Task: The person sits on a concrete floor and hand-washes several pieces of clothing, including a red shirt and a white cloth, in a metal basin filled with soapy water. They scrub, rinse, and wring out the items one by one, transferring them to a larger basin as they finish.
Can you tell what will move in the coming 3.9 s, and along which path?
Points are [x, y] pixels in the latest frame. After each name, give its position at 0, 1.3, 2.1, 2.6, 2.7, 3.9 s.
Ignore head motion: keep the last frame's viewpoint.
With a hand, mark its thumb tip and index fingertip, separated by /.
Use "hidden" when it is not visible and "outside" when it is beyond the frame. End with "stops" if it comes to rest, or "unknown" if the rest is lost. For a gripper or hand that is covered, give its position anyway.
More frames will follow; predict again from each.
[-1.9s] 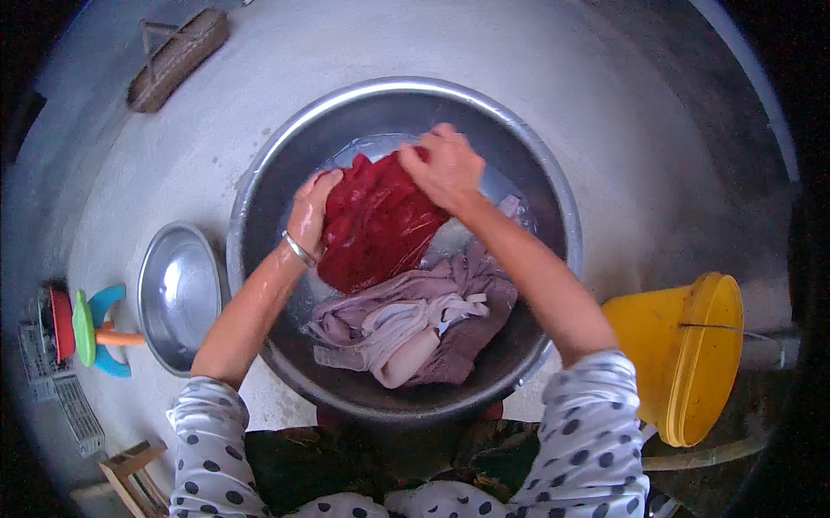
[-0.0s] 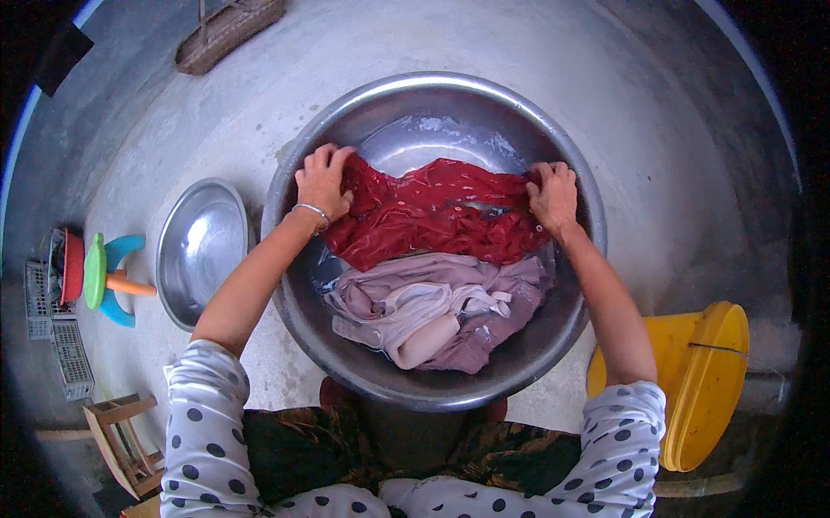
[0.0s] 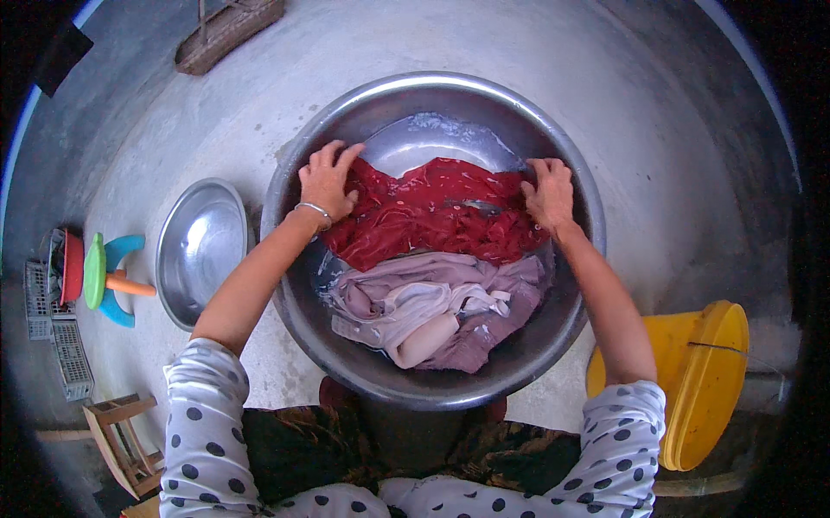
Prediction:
dark red shirt: [434, 214] [436, 203] [447, 198] [440, 202] [437, 201] [456, 66]
left hand: [351, 191]/[358, 155] [360, 234]/[355, 217] [386, 201]/[379, 186] [345, 162]/[358, 154] [345, 158]/[358, 151] unknown
right hand: [525, 181]/[530, 166] [436, 213]/[434, 198] [425, 226]/[430, 217] [476, 205]/[476, 195] [480, 219]/[480, 206] unknown

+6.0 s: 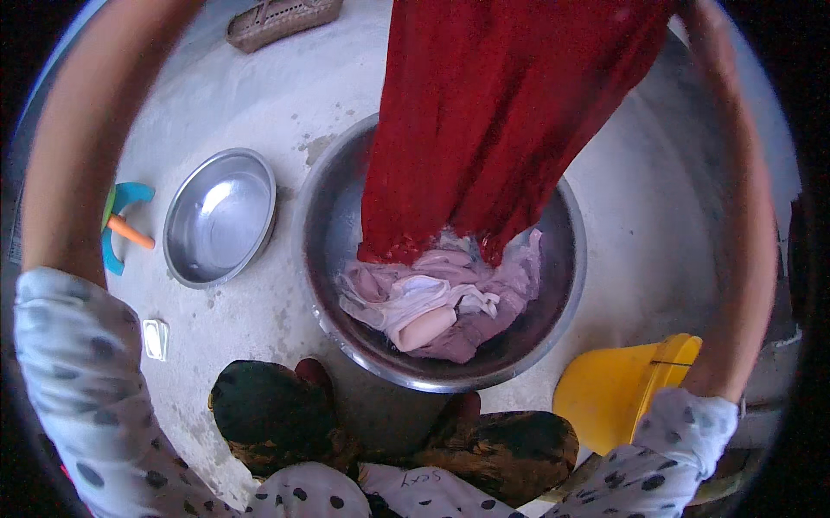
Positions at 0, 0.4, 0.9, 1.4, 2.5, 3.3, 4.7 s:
dark red shirt: [486, 117] [422, 223] [418, 233] [435, 205] [403, 213] [430, 216] [402, 270]
left hand: outside [398, 200]/[408, 183] [389, 213]/[409, 198] [424, 153]/[434, 135] [385, 181]/[371, 153] [419, 235]/[423, 183] [411, 252]/[431, 238]
right hand: [649, 5]/outside [448, 206]/[444, 194] [448, 225]/[435, 207] [486, 143]/[476, 131] [467, 212]/[491, 180] [454, 208]/[461, 189] [406, 361]/[381, 347]

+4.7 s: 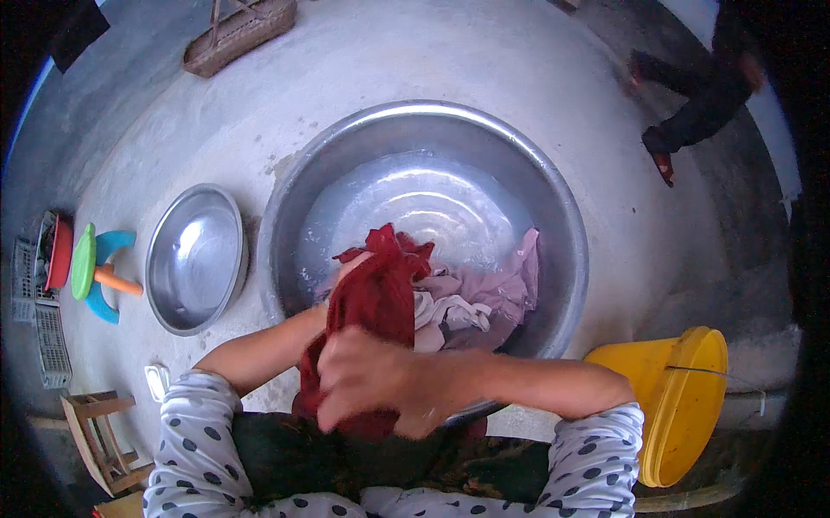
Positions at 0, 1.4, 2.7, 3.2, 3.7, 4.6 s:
dark red shirt: [370, 311] [427, 289] [423, 319] [254, 220] [200, 261] [196, 273]
pale pink-white bra: [438, 317] [438, 317] [438, 317] [438, 317] [394, 333] [439, 198]
left hand: [386, 282]/[411, 259] [441, 312]/[437, 271] [421, 347]/[432, 314] [222, 239]/[260, 212] [170, 241]/[177, 249] [395, 196]/[403, 205]
right hand: [376, 419]/[337, 414] [424, 252]/[428, 250] [410, 285]/[412, 278] [440, 233]/[427, 225] [407, 344]/[400, 322] [496, 83]/[485, 104]

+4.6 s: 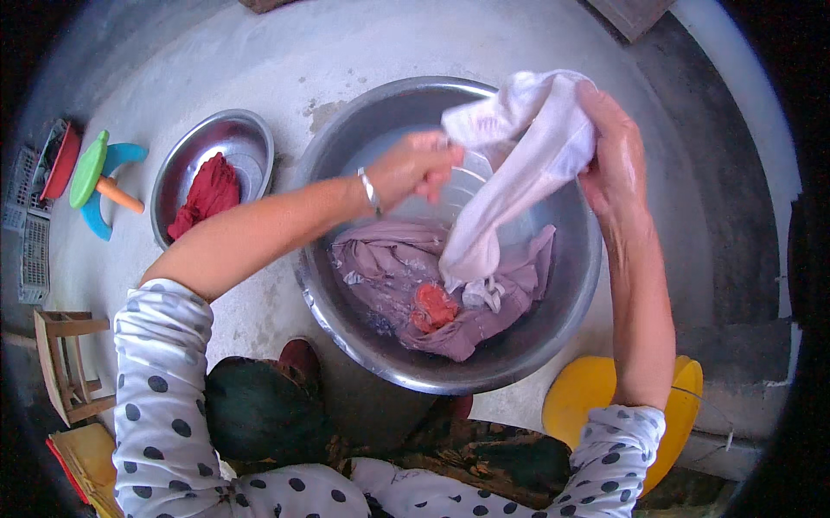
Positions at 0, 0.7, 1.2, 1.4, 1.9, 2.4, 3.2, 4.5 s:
pale pink-white bra: [519, 162] [480, 211] [494, 167] [477, 178] [460, 182] [451, 189] [497, 116] [493, 191]
left hand: [460, 156]/[460, 167] [462, 218]/[445, 193] [443, 129]/[435, 121] [441, 171]/[447, 150] [422, 174]/[430, 167] [408, 167]/[410, 160] [436, 62]/[423, 63] [435, 130]/[429, 128]
right hand: [581, 86]/[567, 99] [495, 210]/[492, 189] [534, 202]/[537, 179] [500, 208]/[509, 185] [493, 206]/[489, 201] [484, 198]/[497, 186] [585, 125]/[580, 131] [572, 158]/[568, 163]

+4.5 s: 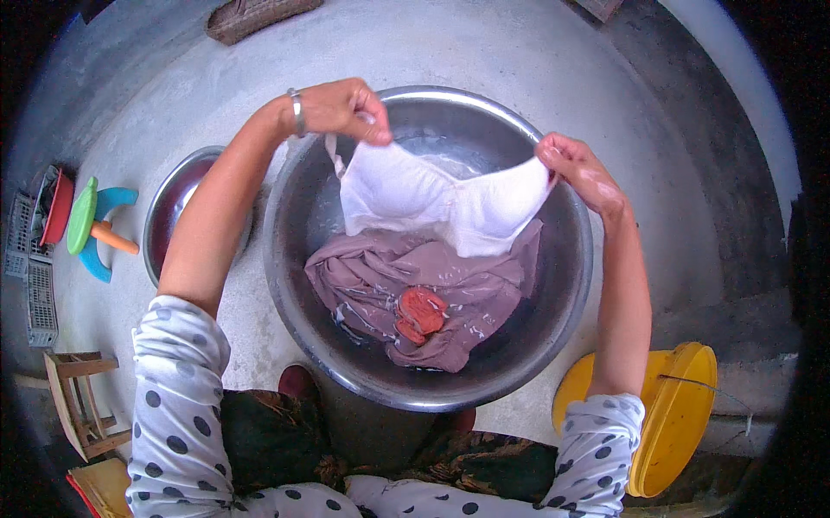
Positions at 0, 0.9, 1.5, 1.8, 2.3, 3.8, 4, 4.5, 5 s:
pale pink-white bra: [444, 203] [436, 205] [441, 211] [457, 118] [422, 187] [428, 199] [426, 199] [434, 214] [397, 297]
left hand: [387, 146]/[383, 144] [396, 232]/[389, 211] [394, 211]/[390, 195] [373, 97]/[391, 81] [373, 216]/[385, 209] [380, 222]/[384, 213] [387, 219]/[390, 210] [405, 185]/[410, 198] [367, 214]/[437, 254]
right hand: [540, 150]/[537, 157] [467, 232]/[468, 228] [490, 201]/[498, 185] [537, 139]/[539, 125] [465, 220]/[459, 210] [466, 232]/[461, 220] [459, 229]/[459, 214] [464, 210]/[454, 201] [431, 325]/[428, 314]

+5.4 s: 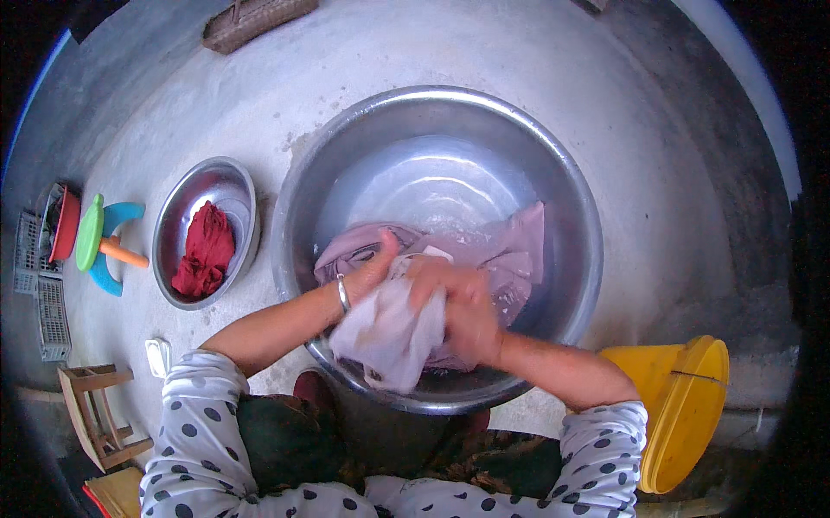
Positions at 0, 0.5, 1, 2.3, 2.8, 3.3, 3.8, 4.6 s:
pale pink-white bra: [392, 326] [431, 285] [435, 280] [430, 225] [448, 232] [429, 259] [436, 252] [451, 269]
left hand: [411, 248]/[443, 268] [432, 264]/[446, 267] [433, 273]/[444, 275] [432, 259]/[446, 269] [422, 274]/[470, 268] [449, 284]/[450, 291] [433, 271]/[457, 290] [459, 308]/[464, 310]
right hand: [432, 308]/[427, 313] [445, 221]/[434, 224] [462, 221]/[425, 216] [439, 198]/[432, 169] [450, 251]/[424, 188] [420, 245]/[423, 234] [455, 247]/[430, 203] [441, 194]/[448, 235]

